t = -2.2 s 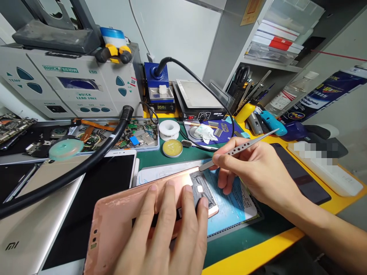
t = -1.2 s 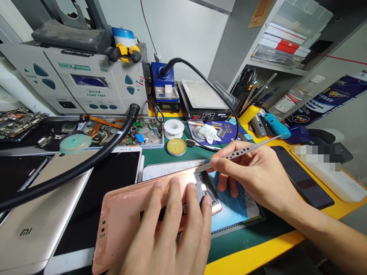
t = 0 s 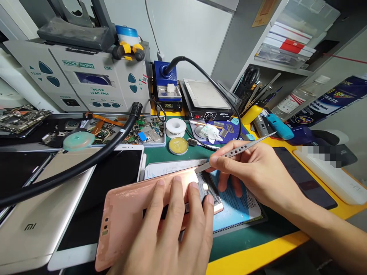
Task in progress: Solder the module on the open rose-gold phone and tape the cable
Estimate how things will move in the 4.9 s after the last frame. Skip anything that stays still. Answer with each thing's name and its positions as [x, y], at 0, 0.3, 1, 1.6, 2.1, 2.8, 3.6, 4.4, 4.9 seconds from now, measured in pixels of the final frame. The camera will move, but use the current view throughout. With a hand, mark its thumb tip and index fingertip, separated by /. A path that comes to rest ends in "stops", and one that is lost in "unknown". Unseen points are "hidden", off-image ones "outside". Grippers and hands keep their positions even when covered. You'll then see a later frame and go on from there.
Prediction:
perforated metal tweezers: [235, 152] [234, 145] [220, 143] [218, 144] [218, 145] [219, 147] [219, 148] [219, 145] [220, 144]
left hand: [199, 244]/[210, 200] [201, 239]/[211, 198] [202, 240]/[209, 199] [202, 237]/[210, 198] [200, 233]/[209, 198] [200, 234]/[209, 200] [203, 234]/[209, 199] [220, 251]/[224, 205] [214, 246]/[219, 205]
right hand: [203, 168]/[212, 166] [207, 156]/[216, 162] [195, 157]/[207, 168] [198, 159]/[207, 167] [199, 158]/[208, 169] [202, 162]/[209, 171] [203, 163]/[208, 171] [201, 157]/[208, 167] [204, 159]/[207, 165]

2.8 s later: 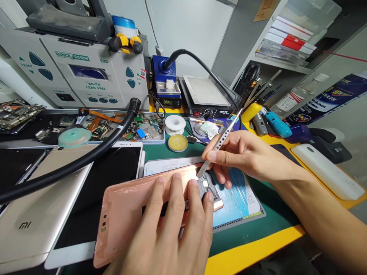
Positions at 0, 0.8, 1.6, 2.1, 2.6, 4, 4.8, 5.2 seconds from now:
perforated metal tweezers: [220, 144] [219, 144] [219, 142] [221, 140] [221, 138] [224, 139] [232, 138] [237, 137]
left hand: [200, 230]/[209, 197] [202, 230]/[209, 196] [219, 246]/[223, 202] [213, 242]/[219, 201] [200, 233]/[208, 198] [199, 233]/[208, 198] [201, 236]/[211, 198] [196, 233]/[211, 198]
right hand: [203, 158]/[209, 168] [204, 159]/[209, 168] [202, 153]/[209, 163] [205, 155]/[207, 162] [204, 150]/[207, 157] [199, 153]/[207, 157] [206, 154]/[215, 156] [211, 153]/[219, 156]

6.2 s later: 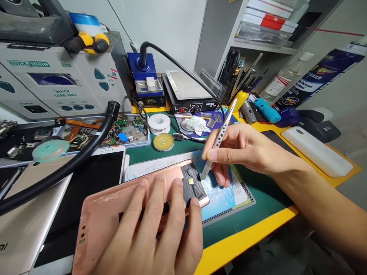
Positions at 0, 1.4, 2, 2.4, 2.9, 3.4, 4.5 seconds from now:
perforated metal tweezers: [220, 139] [218, 153] [218, 151] [217, 154] [217, 148] stops
left hand: [186, 234]/[197, 203] [184, 235]/[196, 209] [185, 237]/[195, 211] [181, 234]/[195, 211] [193, 235]/[200, 213] [189, 230]/[192, 209] [189, 246]/[198, 216]
right hand: [202, 157]/[211, 165] [203, 188]/[216, 182] [203, 187]/[212, 180] [203, 188]/[214, 182] [202, 175]/[211, 176] [202, 183]/[208, 173] [203, 187]/[211, 177]

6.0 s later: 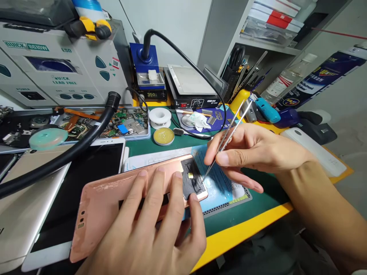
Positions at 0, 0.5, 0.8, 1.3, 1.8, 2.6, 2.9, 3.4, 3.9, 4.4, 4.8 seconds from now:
perforated metal tweezers: [227, 138] [225, 125] [235, 122] [207, 132] [201, 140] [202, 141] [202, 142] [202, 143] [203, 143] [202, 143] [201, 148]
left hand: [191, 223]/[191, 205] [199, 227]/[199, 204] [185, 219]/[188, 201] [188, 220]/[192, 202] [201, 228]/[200, 205] [190, 224]/[191, 204] [195, 224]/[197, 204] [186, 219]/[189, 200] [179, 225]/[190, 200] [177, 231]/[185, 207] [182, 223]/[189, 206]
right hand: [213, 159]/[207, 167] [207, 143]/[209, 160] [211, 138]/[222, 159] [197, 147]/[196, 159] [191, 156]/[202, 171] [193, 159]/[196, 168] [193, 159]/[193, 169] [193, 161]/[195, 172] [193, 159]/[201, 174] [193, 161]/[202, 175] [190, 169]/[202, 181]

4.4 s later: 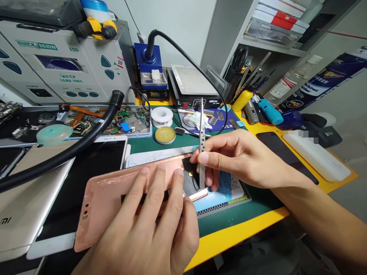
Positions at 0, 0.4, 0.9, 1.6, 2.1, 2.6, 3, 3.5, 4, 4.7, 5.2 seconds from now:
perforated metal tweezers: [202, 142] [201, 146] [205, 147] [213, 136] [210, 137] [209, 139] [209, 139] [209, 142] [210, 140] stops
left hand: [176, 229]/[184, 205] [181, 221]/[188, 204] [182, 221]/[187, 204] [184, 220]/[192, 199] [185, 221]/[191, 202] [186, 225]/[194, 203] [189, 221]/[195, 200] [186, 218]/[191, 199] [195, 226]/[198, 204] stops
right hand: [192, 159]/[201, 174] [189, 166]/[201, 179] [186, 173]/[206, 176] [194, 160]/[209, 162] [192, 159]/[205, 162] [190, 160]/[206, 165] [190, 161]/[206, 165] [191, 159]/[204, 169] [192, 160]/[203, 171] [190, 160]/[202, 164] [189, 166]/[203, 166]

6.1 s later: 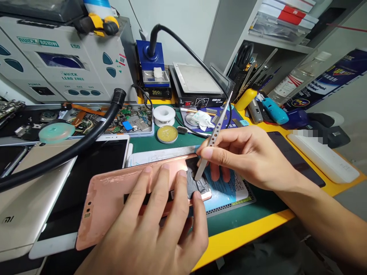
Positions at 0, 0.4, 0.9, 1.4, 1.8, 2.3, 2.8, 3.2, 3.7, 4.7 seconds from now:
perforated metal tweezers: [213, 137] [213, 138] [215, 140] [215, 136] [215, 137] [217, 141] [216, 145] [215, 144] [214, 139] [214, 140]
right hand: [193, 161]/[208, 166] [192, 163]/[207, 167] [195, 158]/[209, 166] [194, 158]/[208, 163] [195, 162]/[212, 167] [199, 161]/[215, 171] [196, 168]/[216, 176] [194, 165]/[214, 172] [193, 164]/[211, 171] [195, 158]/[209, 170]

